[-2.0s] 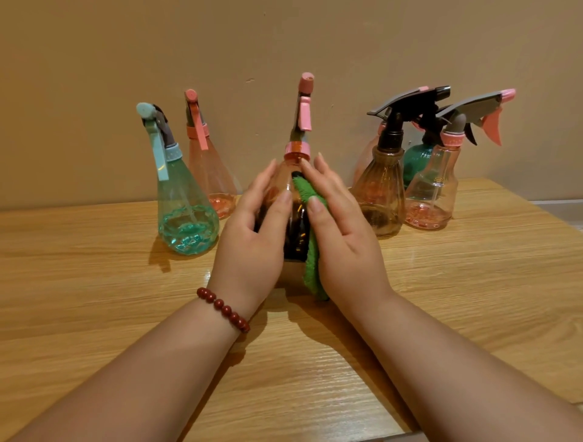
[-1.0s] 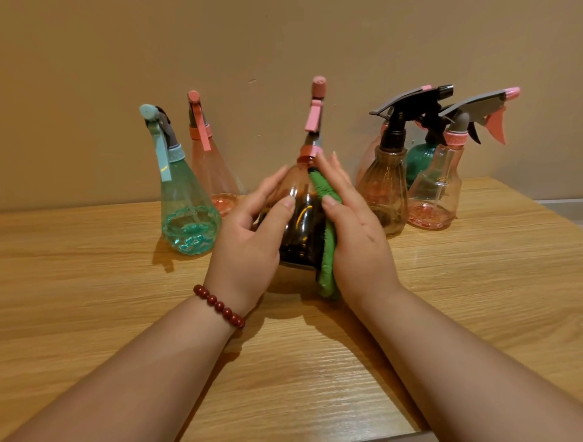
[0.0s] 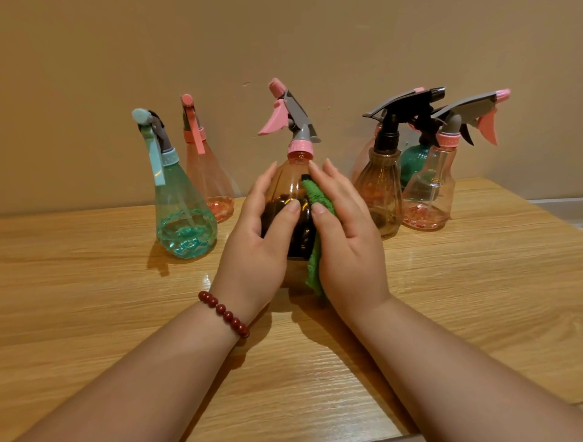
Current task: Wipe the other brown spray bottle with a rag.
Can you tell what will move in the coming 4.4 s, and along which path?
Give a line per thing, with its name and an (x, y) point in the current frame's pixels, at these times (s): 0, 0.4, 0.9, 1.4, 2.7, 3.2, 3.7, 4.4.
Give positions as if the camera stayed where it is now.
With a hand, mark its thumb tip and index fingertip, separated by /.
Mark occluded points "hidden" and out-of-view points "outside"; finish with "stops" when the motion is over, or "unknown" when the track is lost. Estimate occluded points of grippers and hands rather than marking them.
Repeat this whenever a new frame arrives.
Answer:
brown spray bottle with pink and gray trigger: (293, 200) (300, 203) (298, 202) (287, 189) (290, 193) (315, 207) (281, 180) (287, 188)
green rag: (315, 237) (327, 236) (322, 235) (312, 241) (307, 241) (338, 236) (293, 247) (296, 244)
left hand: (301, 197)/(287, 156) (295, 201)/(294, 164) (285, 204)/(291, 164) (265, 187)/(272, 154) (273, 194)/(280, 156) (298, 195)/(307, 171) (261, 182)/(260, 153) (267, 184)/(272, 155)
right hand: (314, 203)/(309, 161) (323, 191)/(316, 146) (316, 191)/(309, 150) (311, 198)/(310, 154) (305, 198)/(299, 156) (341, 181)/(328, 148) (292, 210)/(292, 162) (293, 208)/(291, 160)

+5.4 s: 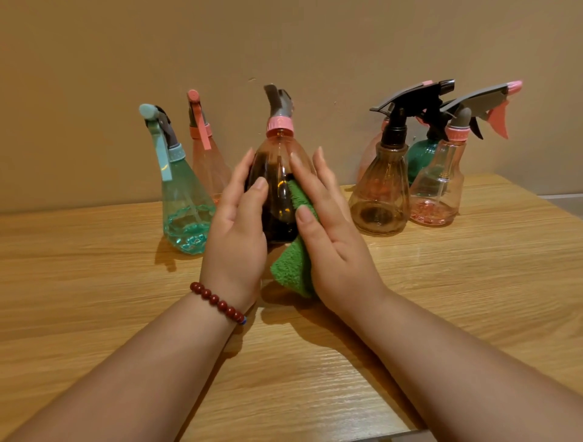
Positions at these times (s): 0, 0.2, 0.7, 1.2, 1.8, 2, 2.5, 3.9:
brown spray bottle with pink and gray trigger: (280, 180) (310, 197) (305, 193) (324, 202) (299, 186) (313, 191) (318, 198) (288, 255)
green rag: (297, 244) (334, 231) (325, 236) (342, 231) (325, 239) (340, 235) (346, 232) (356, 302)
left hand: (264, 180)/(261, 145) (301, 200)/(301, 155) (290, 192)/(290, 156) (311, 197)/(310, 155) (286, 181)/(282, 148) (297, 194)/(296, 150) (303, 183)/(309, 156) (281, 255)/(274, 200)
right hand: (294, 209)/(289, 159) (335, 177)/(326, 137) (326, 184)/(316, 144) (352, 174)/(340, 143) (329, 184)/(318, 143) (348, 179)/(337, 141) (354, 178)/(338, 145) (303, 279)/(300, 211)

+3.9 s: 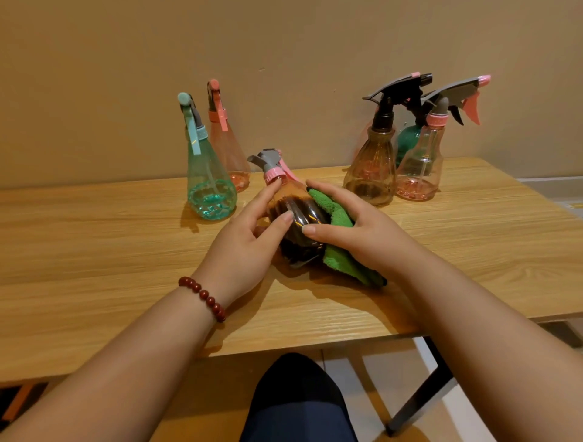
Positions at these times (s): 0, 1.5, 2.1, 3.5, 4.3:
brown spray bottle with pink and gray trigger: (293, 211) (297, 231) stops
green rag: (343, 244) (346, 246) (341, 252) (341, 250) (340, 273)
left hand: (288, 211)/(283, 170) (318, 215)/(308, 193) (314, 212)/(307, 194) stops
right hand: (304, 227)/(303, 178) (347, 196)/(332, 188) (342, 211)/(333, 186) (343, 208)/(335, 182) (342, 234)/(334, 199)

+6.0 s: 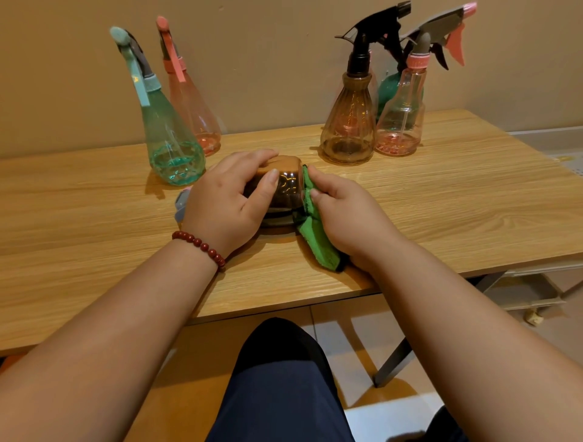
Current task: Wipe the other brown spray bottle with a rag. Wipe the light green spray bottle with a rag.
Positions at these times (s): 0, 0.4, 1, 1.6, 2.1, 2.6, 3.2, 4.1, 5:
brown spray bottle with pink and gray trigger: (261, 193) (260, 189) (260, 170) (291, 101) (247, 108) (277, 94) (294, 91) (277, 83) (277, 83)
green rag: (315, 226) (316, 223) (331, 211) (343, 183) (325, 221) (331, 206) (331, 204) (329, 204) (274, 205)
left hand: (270, 167)/(273, 150) (269, 165)/(273, 150) (268, 164)/(267, 146) (298, 94)/(300, 127) (275, 130)/(247, 107) (293, 111)/(267, 81) (299, 111)/(271, 80) (286, 119)/(270, 94) (189, 139)/(134, 109)
right hand: (314, 189)/(306, 159) (308, 178)/(300, 151) (277, 212)/(297, 148) (290, 178)/(344, 109) (311, 196)/(309, 155) (308, 192)/(298, 163) (312, 190)/(300, 162) (310, 191)/(300, 163) (258, 191)/(241, 156)

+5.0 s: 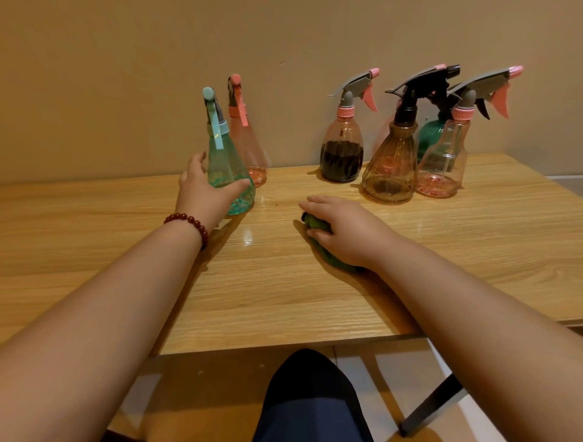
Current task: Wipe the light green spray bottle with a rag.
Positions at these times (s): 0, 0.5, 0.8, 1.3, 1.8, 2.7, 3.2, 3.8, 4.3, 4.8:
green rag: (323, 242) (329, 209) (347, 193) (367, 160) (375, 163) (351, 170) (350, 182) (338, 177) (318, 172) (344, 200)
light green spray bottle: (227, 164) (262, 163) (305, 162) (341, 176) (346, 176) (338, 181) (336, 181) (325, 167) (307, 158) (312, 157)
left hand: (250, 177)/(203, 149) (280, 177)/(247, 146) (321, 180)/(301, 148) (341, 183)/(339, 147) (340, 186)/(339, 146) (324, 177)/(330, 148) (319, 174)/(328, 147) (311, 157)/(318, 143) (307, 155)/(294, 125) (305, 157)/(290, 126)
right hand: (309, 227)/(295, 194) (318, 187)/(323, 170) (348, 168)/(351, 146) (353, 153)/(360, 124) (364, 159)/(376, 121) (347, 170)/(350, 136) (348, 166)/(352, 127) (338, 176)/(332, 142) (328, 183)/(319, 152) (355, 167)/(342, 148)

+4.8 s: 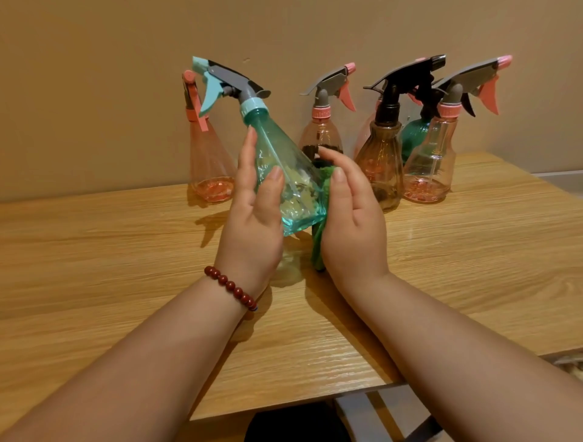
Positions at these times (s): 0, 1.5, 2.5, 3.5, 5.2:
green rag: (322, 214) (329, 213) (319, 201) (328, 223) (335, 213)
light green spray bottle: (281, 164) (296, 164) (300, 180) (298, 171) (303, 168)
left hand: (271, 165)/(253, 128) (285, 168)/(274, 125) (281, 181)/(291, 140) (266, 178)/(285, 139) (300, 172)/(280, 131)
right hand: (333, 175)/(316, 152) (334, 176)/(319, 149) (314, 195)/(310, 157) (324, 177)/(317, 136) (343, 169)/(332, 133)

